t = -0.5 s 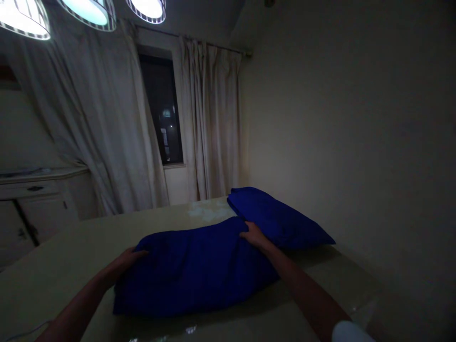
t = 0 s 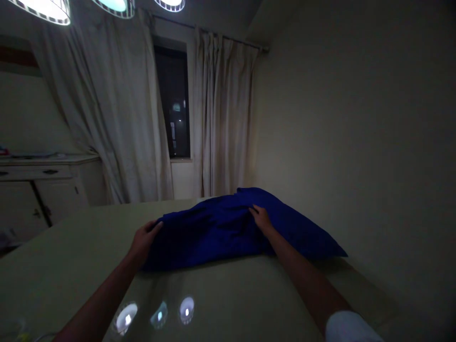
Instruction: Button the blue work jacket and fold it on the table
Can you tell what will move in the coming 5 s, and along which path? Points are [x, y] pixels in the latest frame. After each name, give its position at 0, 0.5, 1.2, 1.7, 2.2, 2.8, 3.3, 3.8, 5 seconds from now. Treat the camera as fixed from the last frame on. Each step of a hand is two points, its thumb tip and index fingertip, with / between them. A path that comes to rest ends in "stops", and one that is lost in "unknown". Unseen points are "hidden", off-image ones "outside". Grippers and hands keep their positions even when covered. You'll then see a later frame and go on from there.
blue work jacket with reflective stripes: [207, 233] [210, 312] [200, 285] [207, 282] [192, 277] [190, 272] [194, 270] [198, 263] [212, 253]
left hand: [161, 224]/[161, 225] [158, 285]/[158, 274] [167, 295]/[163, 273] [167, 296]/[163, 274] [167, 294]/[164, 274] [167, 294]/[165, 274] [167, 295]/[165, 274] [163, 301]/[163, 279] [201, 228]/[201, 227]
right hand: [250, 207]/[246, 205] [265, 249]/[262, 249] [211, 210]/[212, 207] [271, 207]/[270, 207] [206, 191]/[208, 191] [204, 227]/[203, 223] [207, 213]/[210, 209] [208, 215]/[210, 216] [206, 229]/[204, 223]

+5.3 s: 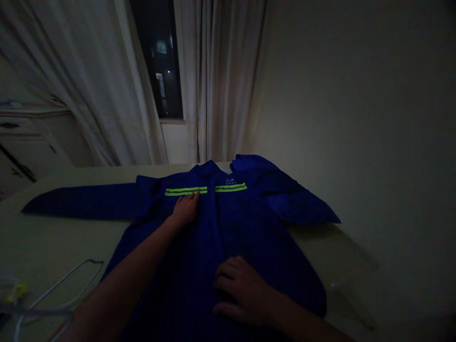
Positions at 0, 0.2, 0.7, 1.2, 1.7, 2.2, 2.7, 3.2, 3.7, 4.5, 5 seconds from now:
blue work jacket with reflective stripes: [210, 242] [210, 257] [211, 265] [210, 265] [211, 267] [214, 259] [214, 242] [212, 237] stops
left hand: [193, 206]/[198, 195] [197, 253]/[203, 234] [208, 323]/[208, 287] outside outside [219, 336]/outside [205, 216]/[206, 205] [205, 216]/[205, 204] unknown
right hand: [213, 320]/[215, 293] outside/[224, 313] outside outside outside [227, 299]/[216, 285] [218, 223]/[224, 219] [208, 190]/[208, 190] stops

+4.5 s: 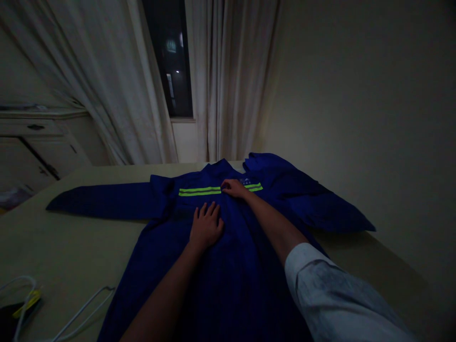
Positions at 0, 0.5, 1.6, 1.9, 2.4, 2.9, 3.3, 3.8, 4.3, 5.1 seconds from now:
blue work jacket with reflective stripes: [227, 242] [227, 242] [227, 242] [226, 242] [230, 249] [239, 270] [245, 290] [243, 285] [248, 301] [246, 296]
left hand: [221, 218]/[220, 206] [221, 218]/[220, 205] [221, 218]/[220, 205] [221, 218]/[221, 205] [221, 218]/[220, 205] [257, 308]/[259, 296] outside outside outside outside
right hand: [223, 191]/[221, 188] [223, 192]/[222, 189] [221, 189]/[222, 186] [223, 193]/[223, 192] [243, 274]/[244, 275] outside outside outside outside outside

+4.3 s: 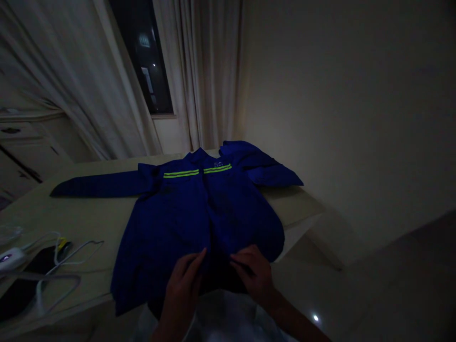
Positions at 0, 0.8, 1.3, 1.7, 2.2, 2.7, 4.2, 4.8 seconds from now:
left hand: [198, 267]/[206, 251] [215, 272]/[222, 261] [214, 279]/[223, 275] [213, 281]/[221, 276] [215, 283]/[223, 278] [215, 283]/[224, 276] [230, 313]/[232, 317] [221, 265]/[220, 270]
right hand: [234, 262]/[231, 258] [227, 268]/[223, 270] [223, 267]/[224, 272] [221, 278]/[221, 274] [222, 263]/[222, 266] [222, 262]/[221, 262] [212, 204]/[213, 196] [224, 263]/[223, 256]

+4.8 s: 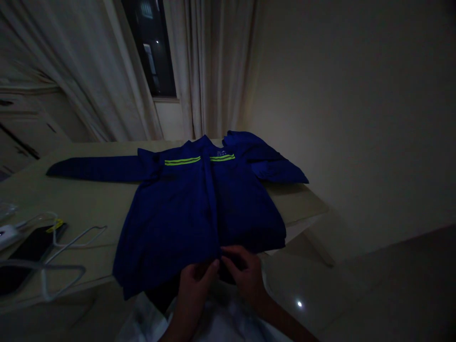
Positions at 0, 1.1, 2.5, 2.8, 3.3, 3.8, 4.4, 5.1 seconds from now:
blue work jacket with reflective stripes: [208, 202] [206, 198] [206, 190] [206, 189] [207, 189] [208, 190] [207, 192] [200, 190]
left hand: [220, 260]/[218, 263] [207, 215]/[209, 224] [203, 188]/[203, 179] [203, 187]/[204, 179] [203, 187]/[203, 179] [203, 187]/[203, 178] [203, 187]/[203, 179] [202, 185]/[202, 173]
right hand: [223, 257]/[223, 250] [211, 176]/[213, 175] [198, 156]/[197, 158] [197, 156]/[196, 158] [199, 155]/[197, 154] [199, 157]/[196, 157] [197, 157]/[195, 158] [202, 143]/[207, 140]

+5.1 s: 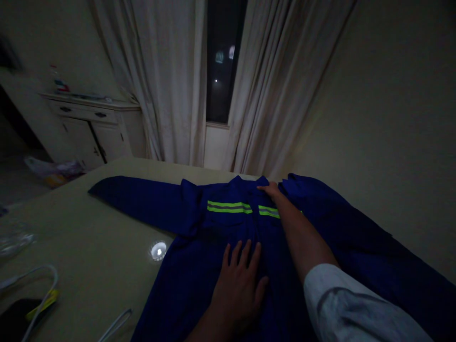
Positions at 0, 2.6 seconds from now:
blue work jacket with reflective stripes: [249, 266] [252, 288]
left hand: [267, 279]/[264, 248] [187, 161]/[179, 155]
right hand: [255, 183]/[261, 180] [294, 233]/[295, 222]

